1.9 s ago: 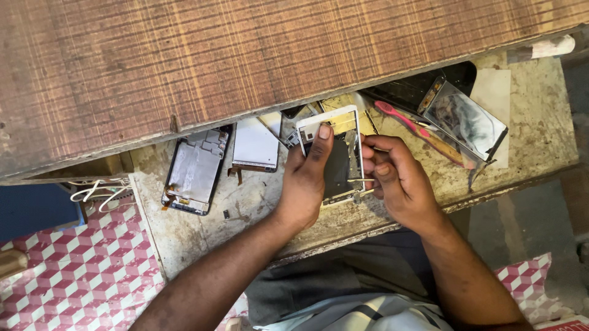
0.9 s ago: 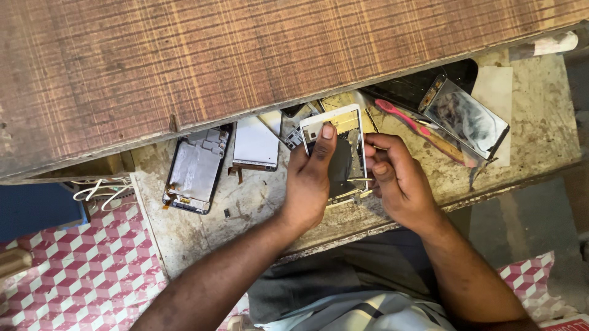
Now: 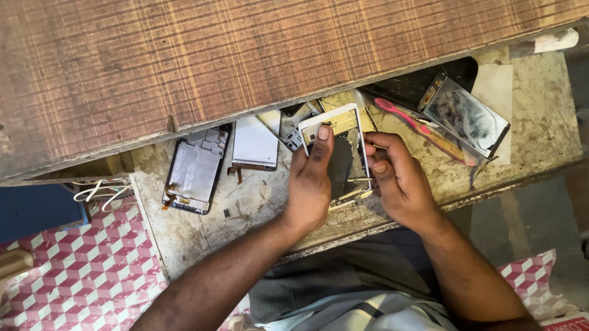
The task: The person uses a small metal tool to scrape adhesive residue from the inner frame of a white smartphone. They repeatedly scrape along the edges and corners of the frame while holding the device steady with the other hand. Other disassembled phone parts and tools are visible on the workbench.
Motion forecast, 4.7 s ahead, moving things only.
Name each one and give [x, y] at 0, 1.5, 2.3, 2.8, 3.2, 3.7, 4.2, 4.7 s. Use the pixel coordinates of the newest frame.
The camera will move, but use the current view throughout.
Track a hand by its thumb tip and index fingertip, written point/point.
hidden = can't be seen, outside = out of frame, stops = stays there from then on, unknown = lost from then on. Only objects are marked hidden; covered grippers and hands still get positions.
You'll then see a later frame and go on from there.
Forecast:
left hand: [323, 130]/[334, 161] [326, 128]/[359, 136] [325, 136]/[354, 153] [321, 138]/[340, 162] [319, 135]/[344, 152] [319, 133]/[345, 144] [318, 136]/[341, 151] [315, 137]/[341, 139]
right hand: [374, 161]/[367, 140] [373, 155]/[368, 138] [372, 159]/[369, 142] [371, 160]/[366, 143] [369, 156]/[366, 141] [368, 154]/[366, 138] [368, 153]/[366, 138] [363, 155]/[362, 140]

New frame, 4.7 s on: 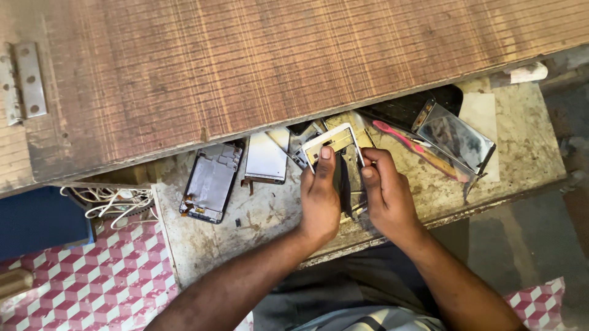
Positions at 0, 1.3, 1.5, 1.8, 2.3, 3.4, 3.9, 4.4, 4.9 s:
white smartphone frame: [338, 170] [335, 170] [336, 170] [336, 167] [325, 156] [329, 153] [327, 156] [321, 156] [322, 157]
metal nail clipper with file: [360, 193] hidden hidden hidden [365, 174] [371, 168] [365, 176] [363, 181] [367, 181]
left hand: [322, 151]/[345, 153] [320, 152]/[344, 158] [319, 150]/[340, 164] [314, 145]/[339, 155] [294, 129]/[320, 134] [304, 129]/[318, 143] [304, 131]/[322, 139] [294, 130]/[309, 144] [293, 131]/[311, 137]
right hand: [365, 167]/[364, 155] [358, 170]/[358, 158] [358, 170]/[358, 158] [358, 176]/[358, 159] [357, 181]/[360, 169] [374, 170]/[376, 162] [371, 176]/[370, 171] [369, 183]/[369, 175] [376, 179]/[375, 170]

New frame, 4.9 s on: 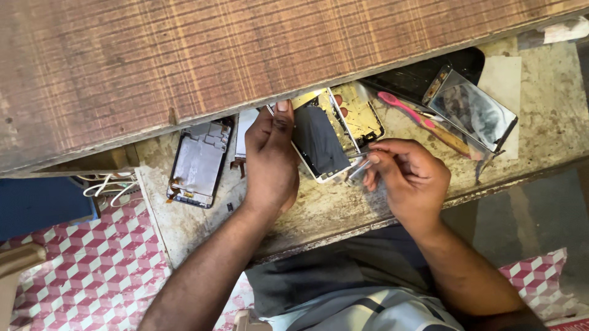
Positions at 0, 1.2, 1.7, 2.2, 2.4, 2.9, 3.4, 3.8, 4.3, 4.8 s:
white smartphone frame: [315, 134] [311, 135] [314, 135] [313, 133] [313, 130] [312, 130] [314, 130] [314, 130] [319, 127] [328, 138]
metal nail clipper with file: [365, 160] [360, 164] [365, 161] [364, 165] [366, 165] [361, 162] [362, 159] [363, 158] [368, 154] [375, 149]
left hand: [282, 104]/[303, 111] [274, 103]/[296, 98] [275, 103]/[295, 96] [280, 103]/[297, 102] [276, 103]/[295, 103] [275, 102]/[294, 91] [280, 99]/[303, 89] [277, 98]/[300, 94] [283, 101]/[302, 104] [314, 114]/[314, 140]
right hand: [375, 157]/[375, 148] [368, 156]/[366, 153] [375, 154]/[374, 151] [373, 164]/[375, 156] [376, 165]/[379, 158] [368, 160]/[369, 154] [371, 153]/[369, 152] [372, 151]/[369, 151] [378, 149]/[379, 145] [388, 147]/[393, 140]

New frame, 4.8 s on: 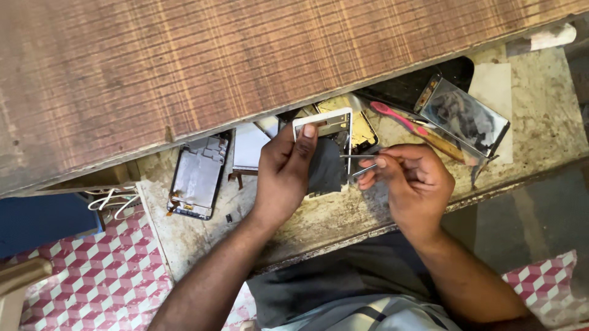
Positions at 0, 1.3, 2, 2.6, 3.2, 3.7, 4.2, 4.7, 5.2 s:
white smartphone frame: [323, 152] [329, 153] [317, 150] [316, 145] [327, 141] [327, 140] [323, 143] [324, 150] [316, 153]
metal nail clipper with file: [371, 161] [391, 160] [383, 167] [373, 147] [383, 141] [380, 139] [390, 143] [396, 149] [386, 158]
left hand: [309, 128]/[310, 154] [310, 135]/[318, 155] [299, 127]/[315, 141] [312, 121]/[331, 133] [320, 120]/[348, 118] [323, 122]/[350, 121] [313, 113]/[344, 118] [314, 117]/[343, 122] [303, 120]/[338, 126]
right hand: [383, 159]/[388, 152] [406, 163]/[419, 157] [398, 170]/[411, 164] [373, 146]/[383, 138] [388, 137]/[391, 131] [386, 137]/[387, 130] [394, 145]/[396, 141] [397, 155]/[397, 140] [389, 163]/[388, 146]

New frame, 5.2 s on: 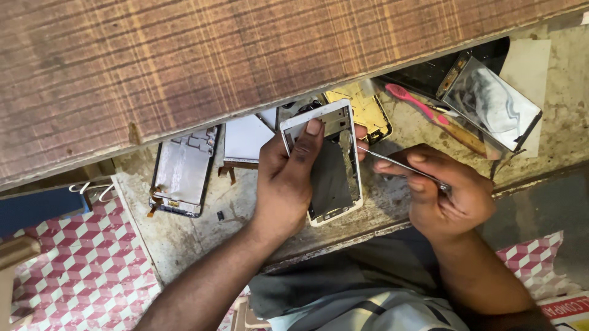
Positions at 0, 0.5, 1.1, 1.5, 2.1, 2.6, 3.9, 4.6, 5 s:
white smartphone frame: [325, 163] [326, 161] [328, 159] [332, 161] [330, 161] [325, 155] [317, 153] [316, 153] [312, 152]
metal nail clipper with file: [410, 169] [382, 156] [380, 157] [377, 154] [381, 157] [375, 163] [374, 165] [371, 170] [370, 164]
left hand: [311, 123]/[352, 128] [322, 132]/[355, 122] [327, 130]/[360, 126] [328, 130]/[362, 130] [327, 129]/[362, 129] [321, 119]/[348, 131] [302, 113]/[337, 112] [291, 109]/[325, 108] [293, 110]/[328, 108]
right hand: [414, 177]/[413, 155] [392, 172]/[393, 156] [395, 167]/[393, 160] [405, 165]/[394, 163] [407, 166]/[395, 161] [399, 172]/[385, 165] [401, 173]/[380, 167] [397, 179]/[373, 174] [398, 179]/[375, 169]

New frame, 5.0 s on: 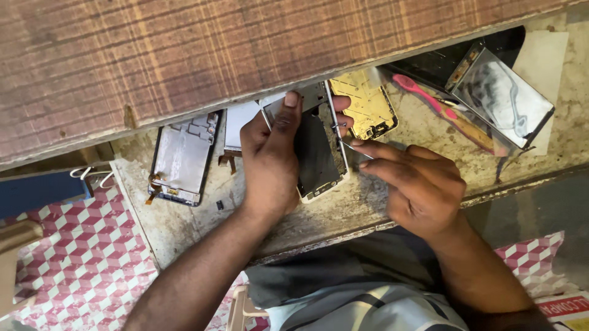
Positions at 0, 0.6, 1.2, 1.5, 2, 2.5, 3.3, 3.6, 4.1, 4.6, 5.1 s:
white smartphone frame: [307, 141] [305, 137] [284, 147] [294, 148] [295, 159] [318, 165] [316, 159] [308, 153] stops
metal nail clipper with file: [366, 155] [367, 151] [334, 150] [368, 144] [349, 157] [366, 156] [357, 158] [349, 164] [359, 161] stops
left hand: [289, 97]/[326, 96] [282, 91]/[316, 84] [265, 108]/[283, 96] [282, 109]/[299, 95] [288, 129]/[308, 125] [318, 128]/[338, 127] [317, 119]/[339, 124] [311, 107]/[333, 109] [313, 110]/[331, 121] [309, 112]/[335, 108] [306, 110]/[332, 105]
right hand: [395, 171]/[371, 160] [395, 170]/[360, 156] [369, 176]/[353, 162] [389, 170]/[386, 145] [371, 173]/[365, 163] [378, 164]/[371, 152] [375, 169]/[366, 157] [368, 172]/[359, 164] [376, 167]/[367, 157] stops

